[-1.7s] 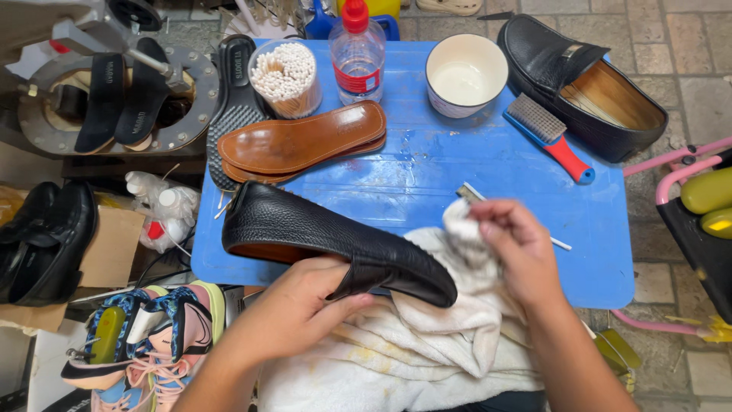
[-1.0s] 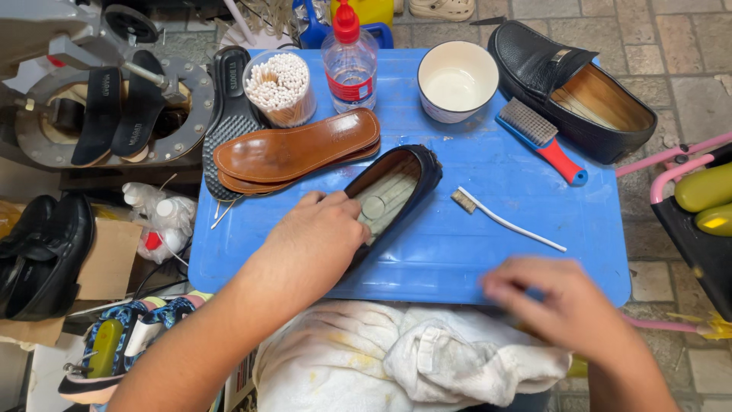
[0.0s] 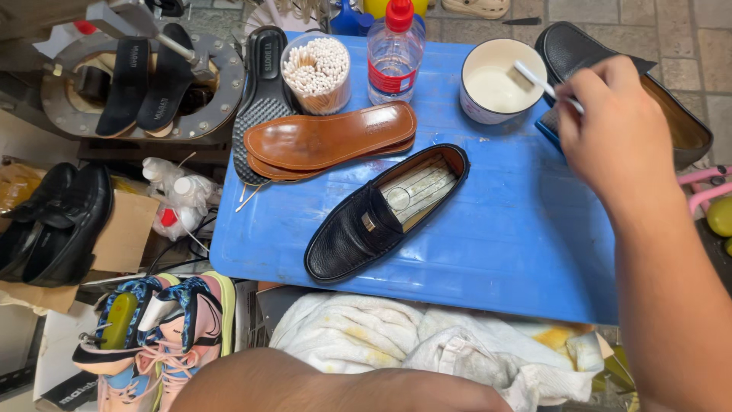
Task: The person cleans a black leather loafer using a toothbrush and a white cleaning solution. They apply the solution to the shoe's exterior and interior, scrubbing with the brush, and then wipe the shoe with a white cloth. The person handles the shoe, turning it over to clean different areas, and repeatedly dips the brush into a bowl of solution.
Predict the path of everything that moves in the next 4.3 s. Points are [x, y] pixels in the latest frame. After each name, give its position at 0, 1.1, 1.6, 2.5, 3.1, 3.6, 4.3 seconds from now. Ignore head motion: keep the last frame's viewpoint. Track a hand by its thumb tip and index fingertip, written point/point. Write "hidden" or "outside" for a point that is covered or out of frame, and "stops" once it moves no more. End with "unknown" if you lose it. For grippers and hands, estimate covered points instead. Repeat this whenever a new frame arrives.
black leather loafer: [384, 213] [389, 210] [384, 203] [377, 200] [393, 223] [400, 228] [388, 224]
white toothbrush: [560, 95] [538, 130] [475, 209] [475, 198] [496, 196] [498, 199] [499, 208]
right hand: [560, 114]/[565, 105] [538, 145]/[539, 123] [475, 216]/[476, 204] [469, 211]/[470, 194] [496, 209]/[493, 193] [500, 215]/[497, 199] [494, 220]/[496, 204]

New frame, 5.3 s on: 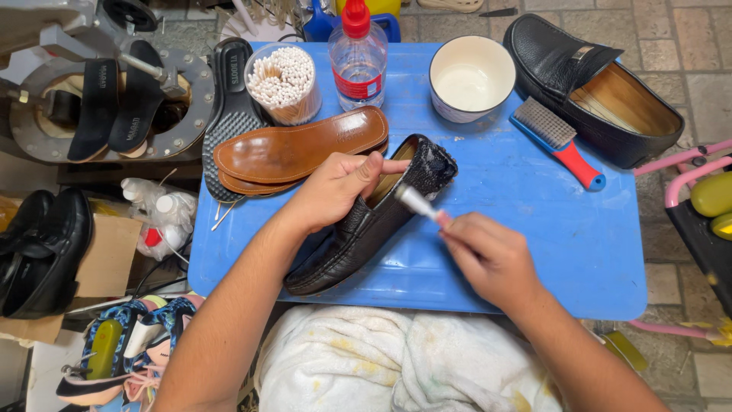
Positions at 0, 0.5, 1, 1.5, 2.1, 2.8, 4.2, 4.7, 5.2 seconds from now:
black leather loafer: [372, 217] [379, 231] [394, 229] [396, 229] [394, 226] [389, 218] [396, 219] [401, 221] [406, 224]
white toothbrush: [444, 220] [511, 92] [497, 100] [465, 230] [442, 254] [434, 256] [437, 254] [509, 112] [496, 85]
left hand: [379, 159]/[404, 171] [385, 214]/[410, 193] [387, 195]/[392, 204] [394, 196]/[392, 213] [387, 180]/[405, 202] [382, 185]/[381, 194] [390, 180]/[380, 196] [394, 187]/[381, 204] [410, 214]/[388, 213]
right hand: [455, 230]/[452, 220] [516, 94]/[504, 86] [502, 118]/[502, 94] [467, 242]/[469, 234] [450, 262]/[450, 253] [440, 265]/[440, 257] [443, 269]/[440, 258] [511, 130]/[515, 123] [497, 93]/[492, 86]

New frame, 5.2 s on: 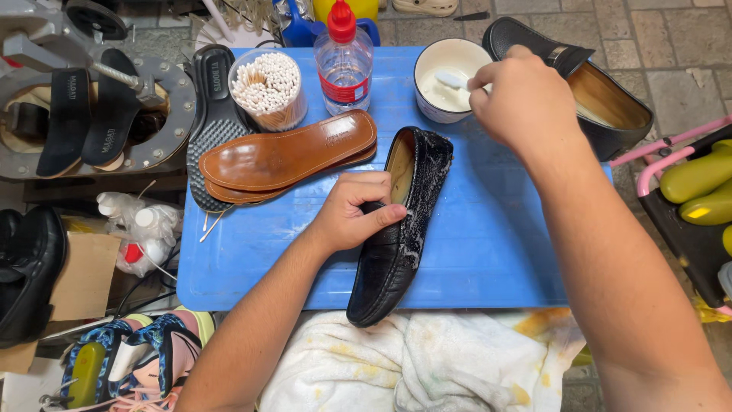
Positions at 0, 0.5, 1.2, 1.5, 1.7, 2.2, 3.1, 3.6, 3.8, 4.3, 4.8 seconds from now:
black leather loafer: [400, 225] [395, 227] [403, 224] [406, 226] [408, 225] [434, 214] [437, 208] [434, 205] [432, 203] [391, 224] [390, 224]
white toothbrush: [480, 89] [452, 262] [414, 333] [418, 332] [491, 296] [529, 296] [515, 300] [531, 293] [509, 295] [456, 279] [486, 86]
left hand: [404, 215]/[382, 215] [401, 208]/[376, 213] [412, 209]/[384, 213] [414, 207]/[385, 212] [428, 198]/[399, 209] [473, 180]/[453, 186] [469, 176]/[451, 186] [463, 171]/[442, 182] [457, 169]/[433, 184] [397, 198]/[369, 216] [399, 211]/[371, 221]
right hand: [481, 97]/[476, 90] [457, 280]/[453, 265] [430, 348]/[421, 323] [441, 351]/[430, 325] [500, 309]/[489, 295] [543, 304]/[534, 289] [532, 307]/[528, 286] [528, 301]/[528, 286] [518, 306]/[517, 288] [467, 292]/[457, 282] [492, 92]/[489, 87]

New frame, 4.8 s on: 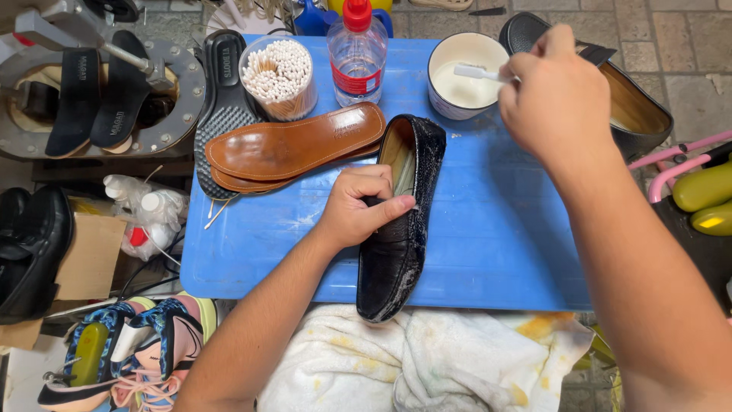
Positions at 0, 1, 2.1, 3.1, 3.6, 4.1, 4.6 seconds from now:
white toothbrush: [507, 79] [465, 200] [445, 258] [403, 319] [464, 242] [433, 277] [496, 171]
left hand: [411, 205]/[382, 214] [385, 199]/[373, 208] [394, 180]/[381, 205] [405, 185]/[383, 207] [402, 183]/[382, 205] [397, 178]/[378, 202] [395, 176]/[379, 203]
right hand: [512, 86]/[509, 80] [471, 201]/[473, 187] [445, 269]/[446, 260] [431, 353]/[407, 309] [461, 264]/[455, 248] [444, 275]/[443, 265] [499, 185]/[499, 178]

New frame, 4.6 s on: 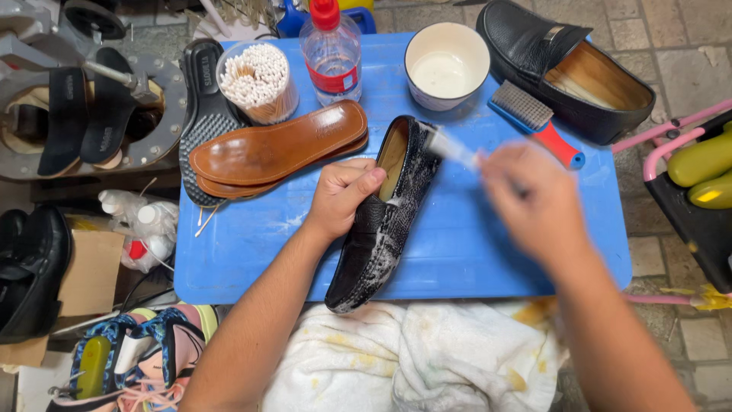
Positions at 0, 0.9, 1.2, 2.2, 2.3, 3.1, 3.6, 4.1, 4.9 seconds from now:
white toothbrush: [479, 162] [478, 153] [452, 199] [429, 186] [433, 198] [429, 261] [395, 308] [365, 324] [411, 283]
right hand: [483, 176]/[482, 169] [481, 160]/[481, 144] [460, 198]/[462, 190] [439, 191]/[438, 177] [440, 204]/[439, 191] [417, 280]/[419, 268] [404, 327]/[398, 303] [380, 343]/[368, 316] [425, 286]/[420, 273]

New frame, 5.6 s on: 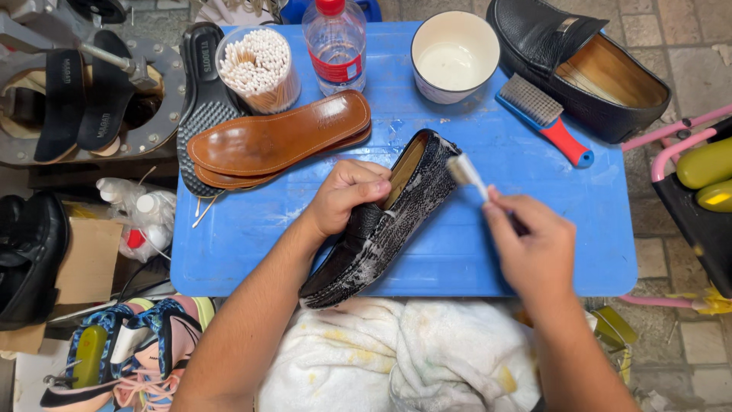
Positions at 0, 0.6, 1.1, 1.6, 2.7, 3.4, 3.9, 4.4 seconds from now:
white toothbrush: [489, 198] [497, 178] [516, 169] [471, 200] [535, 185] [547, 200] stops
stained white cloth: [467, 355] [467, 355] [467, 355] [467, 355] [467, 355] [477, 362] [495, 328] [509, 289]
left hand: [382, 190]/[363, 209] [388, 190]/[365, 206] [392, 194]/[367, 208] [389, 191]/[372, 210] [390, 206]/[362, 212] [411, 244]/[390, 227] [445, 343]/[437, 272] [489, 297]/[506, 210]
right hand: [483, 210]/[487, 198] [496, 186]/[500, 172] [511, 183]/[510, 169] [468, 211]/[471, 206] [529, 193]/[526, 180] [472, 352]/[481, 336] [541, 280]/[526, 288] [471, 347]/[560, 236]

